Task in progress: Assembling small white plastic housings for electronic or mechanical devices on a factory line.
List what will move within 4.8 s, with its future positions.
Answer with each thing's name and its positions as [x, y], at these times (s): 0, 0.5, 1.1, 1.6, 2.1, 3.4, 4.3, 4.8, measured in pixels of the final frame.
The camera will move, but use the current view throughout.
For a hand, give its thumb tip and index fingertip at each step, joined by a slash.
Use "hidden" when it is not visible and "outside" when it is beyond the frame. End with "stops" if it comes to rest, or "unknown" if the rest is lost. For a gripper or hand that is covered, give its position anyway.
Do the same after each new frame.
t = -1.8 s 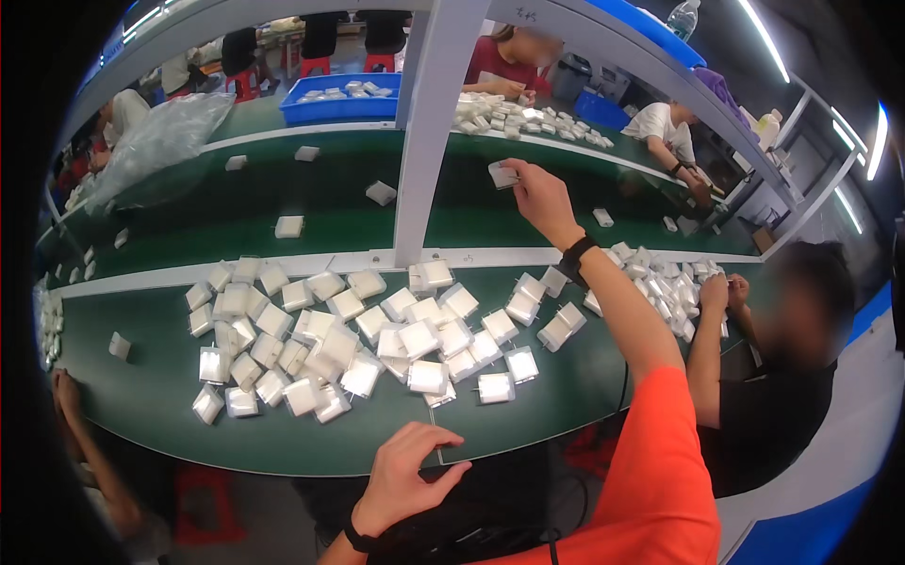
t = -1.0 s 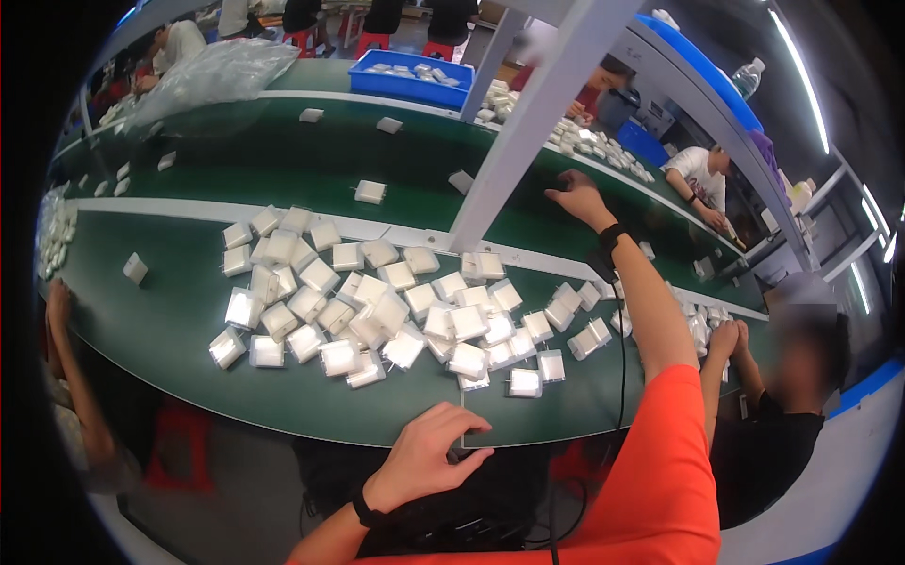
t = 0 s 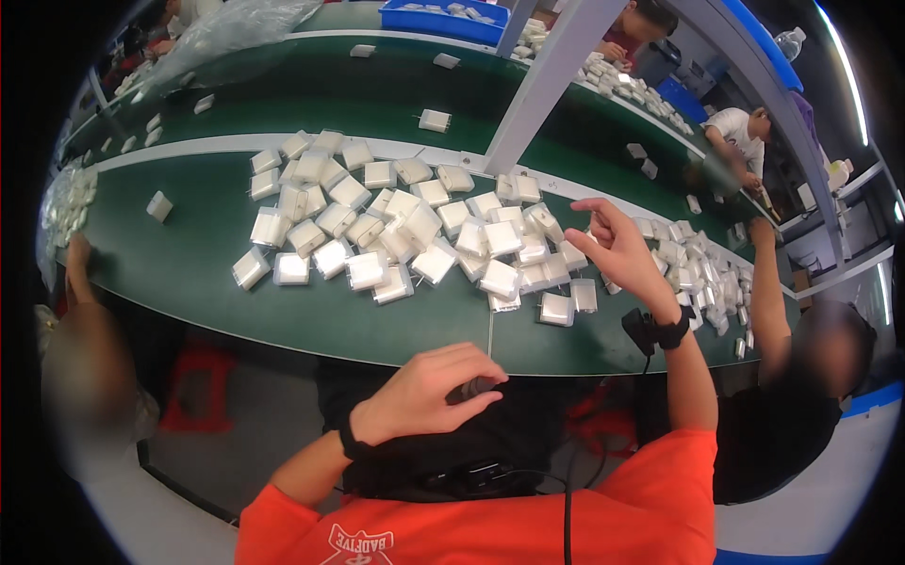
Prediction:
white plastic housing with wires: [434, 120] [434, 120] [428, 85] [477, 328] [480, 321] [498, 350] stops
left hand: [494, 397]/[498, 379] [437, 76]/[428, 62] [436, 109]/[436, 85] [483, 360]/[490, 314] [482, 356]/[479, 306] [490, 372]/[500, 338] stops
right hand: [564, 241]/[572, 214] [606, 314]/[609, 314] [602, 319]/[605, 322] [600, 312]/[602, 314] [490, 364]/[500, 328] [518, 349]/[518, 343] [512, 339]/[511, 334] [500, 340]/[505, 330]

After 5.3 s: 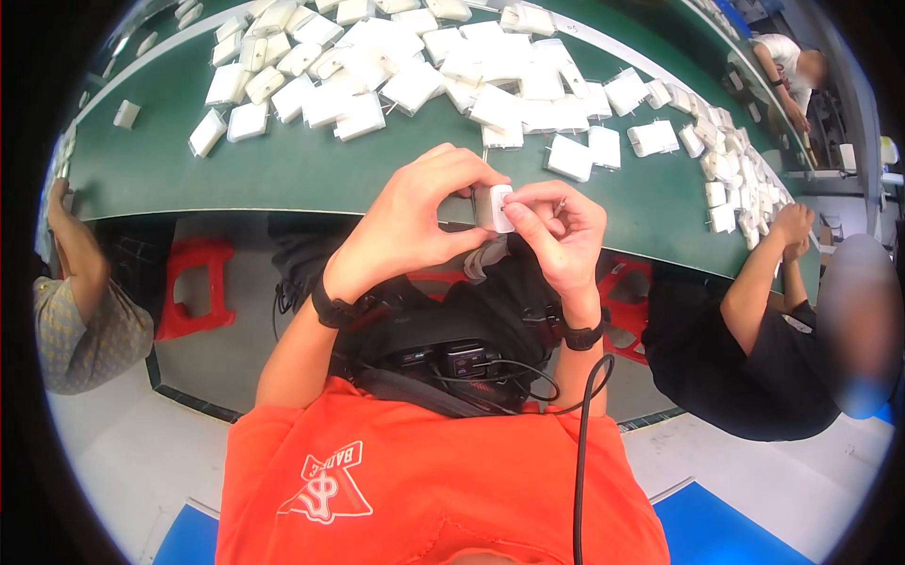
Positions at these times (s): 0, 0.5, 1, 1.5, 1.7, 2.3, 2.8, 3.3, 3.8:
thin metal pick: hidden hidden [579, 172] [553, 189] stops
right hand: [505, 207]/[507, 195] [505, 196]/[515, 181] [578, 177]/[550, 186] [547, 184]/[537, 180] [541, 183]/[534, 178] [543, 178]/[538, 176] [535, 176]/[533, 175] [541, 177]/[538, 176] [529, 181]/[529, 178]

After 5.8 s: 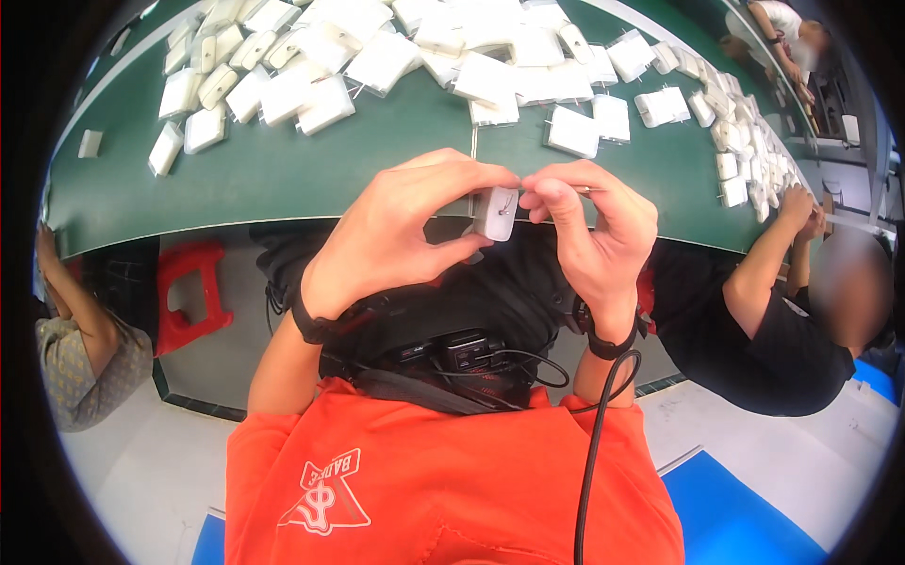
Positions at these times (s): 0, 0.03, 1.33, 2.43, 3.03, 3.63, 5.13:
thin metal pick: [554, 189] [554, 189] [554, 185] [572, 173] [560, 182] [549, 181] [554, 189]
left hand: [474, 233]/[504, 185] [474, 233]/[504, 185] [475, 237]/[505, 183] [479, 229]/[503, 171] [480, 231]/[500, 166] [479, 231]/[501, 167] [477, 231]/[499, 175]
right hand: [536, 178]/[531, 176] [536, 178]/[531, 176] [526, 177]/[529, 178] [559, 157]/[547, 164] [539, 168]/[533, 173] [522, 172]/[523, 171] [575, 171]/[537, 181]

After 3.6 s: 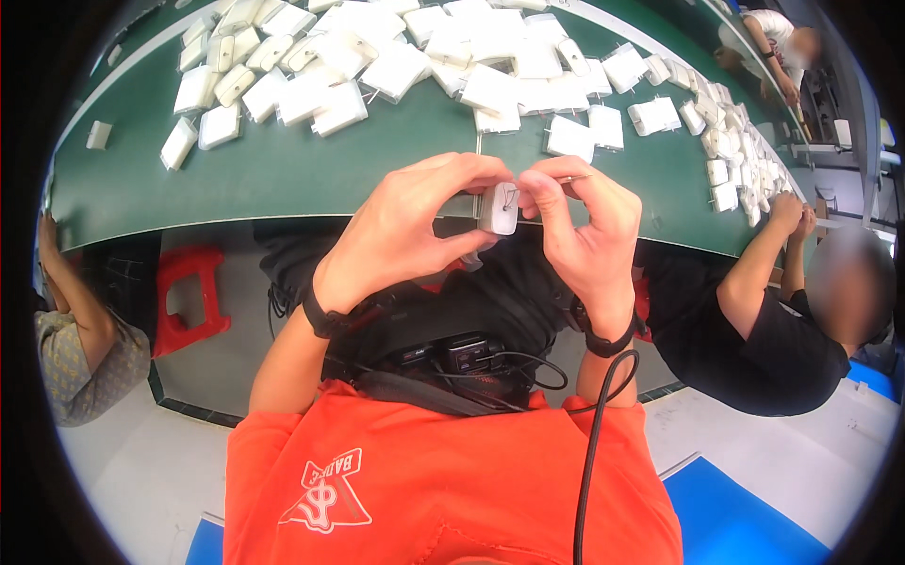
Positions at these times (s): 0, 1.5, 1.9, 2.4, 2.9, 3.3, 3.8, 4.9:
thin metal pick: [549, 184] [553, 192] [582, 194] hidden hidden hidden hidden hidden
right hand: [524, 175]/[525, 175] [573, 175]/[538, 184] [593, 171]/[559, 182] [522, 205]/[514, 184] [527, 202]/[522, 183] [530, 207]/[523, 187] [525, 201]/[521, 185] [525, 196]/[517, 177]

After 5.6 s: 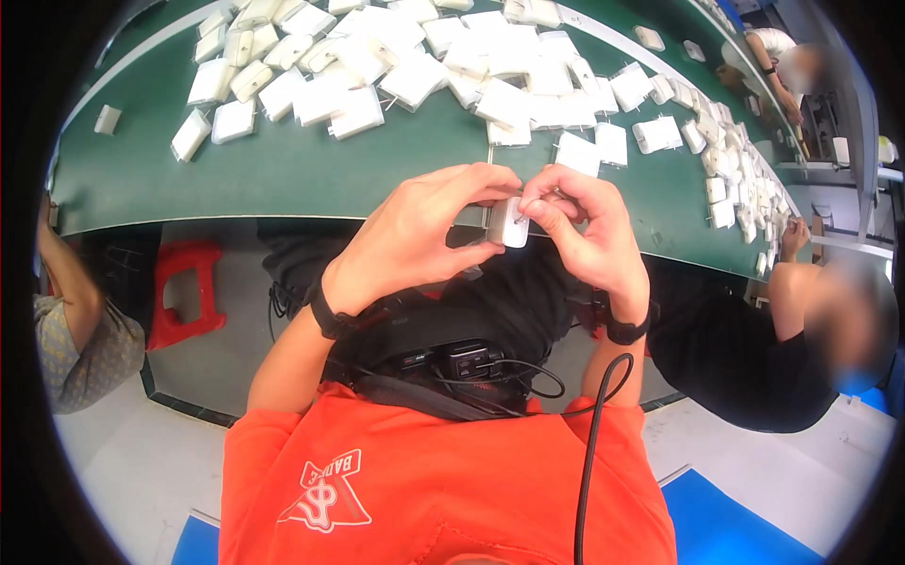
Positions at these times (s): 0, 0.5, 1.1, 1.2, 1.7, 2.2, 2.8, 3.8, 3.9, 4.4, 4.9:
thin metal pick: hidden [590, 185] [593, 201] [578, 203] [564, 198] [560, 202] stops
right hand: [526, 207]/[523, 202] [545, 200]/[548, 187] [568, 195]/[564, 189] [566, 197]/[561, 192] [559, 187]/[555, 183] [564, 188]/[555, 192] [527, 204]/[528, 202] [553, 188]/[545, 193] [551, 188]/[545, 193] stops

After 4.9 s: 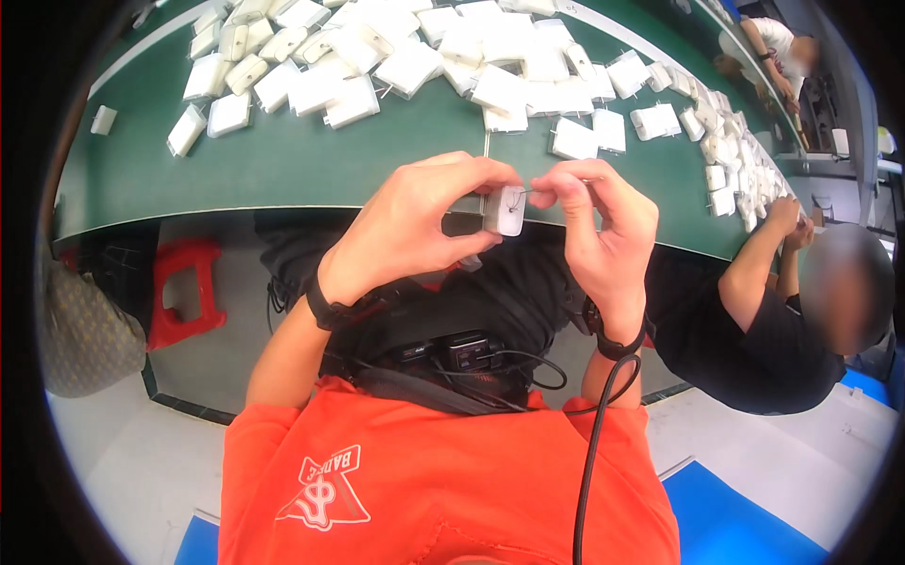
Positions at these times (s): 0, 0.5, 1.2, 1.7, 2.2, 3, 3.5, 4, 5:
thin metal pick: [554, 188] hidden hidden [579, 168] [566, 177] [563, 178] [560, 179] [557, 179] [550, 179]
left hand: [491, 234]/[511, 183] [490, 230]/[508, 183] [487, 236]/[505, 154] [488, 229]/[511, 175] stops
right hand: [545, 179]/[544, 182] [511, 203]/[525, 190] [508, 183]/[510, 182] [562, 170]/[542, 165] [573, 169]/[552, 168] [576, 168]/[555, 165] [568, 169]/[552, 165] [561, 169]/[546, 167] [539, 170]/[540, 165]

